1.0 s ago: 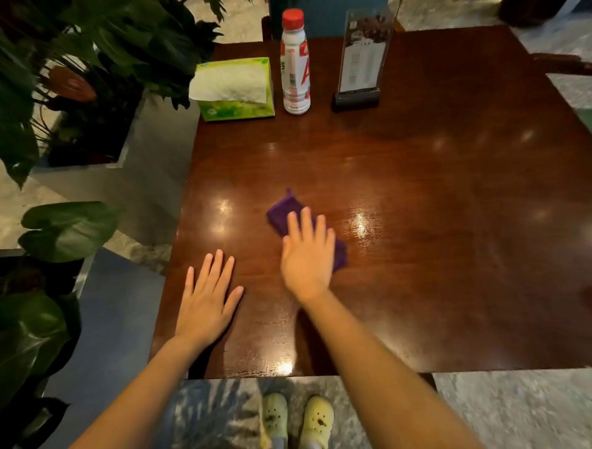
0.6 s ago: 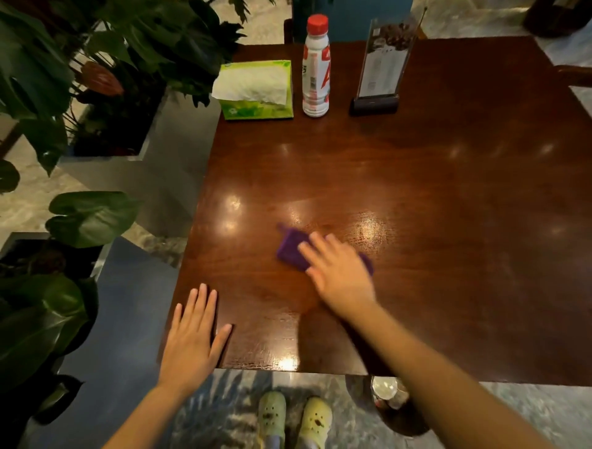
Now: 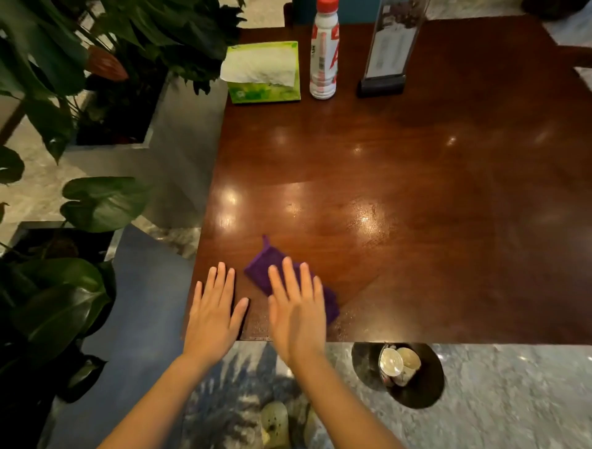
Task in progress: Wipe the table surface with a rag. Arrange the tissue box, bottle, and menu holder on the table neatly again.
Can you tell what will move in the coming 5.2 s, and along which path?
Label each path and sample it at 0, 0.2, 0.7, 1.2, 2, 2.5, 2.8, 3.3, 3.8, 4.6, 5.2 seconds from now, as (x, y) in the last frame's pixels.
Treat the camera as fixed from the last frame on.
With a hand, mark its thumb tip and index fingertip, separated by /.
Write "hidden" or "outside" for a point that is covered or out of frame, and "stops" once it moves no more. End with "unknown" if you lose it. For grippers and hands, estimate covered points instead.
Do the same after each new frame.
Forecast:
purple rag: (291, 286) (329, 300) (342, 313) (206, 324) (341, 296) outside outside outside outside hidden hidden
left hand: (246, 298)/(228, 266) (231, 316)/(218, 285) (220, 325)/(215, 284) (188, 312)/(176, 282) (312, 288)/(323, 275) (570, 289)/(566, 279) outside outside outside (455, 99)/(441, 89) (282, 34)/outside
right hand: (272, 298)/(276, 271) (313, 316)/(313, 287) (318, 311)/(335, 288) (202, 352)/(202, 306) (381, 308)/(374, 294) outside outside outside outside (530, 81)/(539, 47) (327, 1)/outside

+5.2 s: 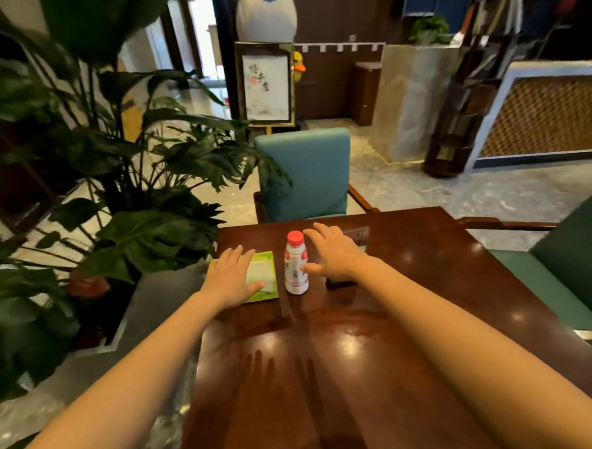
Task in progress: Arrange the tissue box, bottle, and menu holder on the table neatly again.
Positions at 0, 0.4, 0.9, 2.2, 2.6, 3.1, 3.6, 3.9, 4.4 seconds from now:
green tissue pack: (244, 278) (244, 278) (247, 284) (236, 312) (239, 353) (240, 348) stops
white bottle with red cap: (296, 265) (296, 265) (297, 265) (301, 286) (309, 322) stops
clear menu holder with black base: (348, 258) (348, 258) (348, 258) (348, 258) (348, 258) (348, 258) (348, 260) (354, 264) (364, 310)
left hand: (265, 280)/(252, 245) (257, 270)/(243, 237) (251, 294)/(235, 249) (240, 323)/(237, 283) (242, 371)/(241, 326) (272, 355)/(260, 305) (277, 338)/(265, 307) (287, 339)/(270, 304) (323, 330)/(311, 298)
right hand: (301, 265)/(305, 226) (288, 256)/(305, 215) (286, 267)/(296, 243) (294, 284)/(298, 274) (303, 325)/(304, 304) (336, 322)/(330, 286) (355, 244)/(350, 226) (362, 241)/(359, 239) (373, 281)/(367, 278)

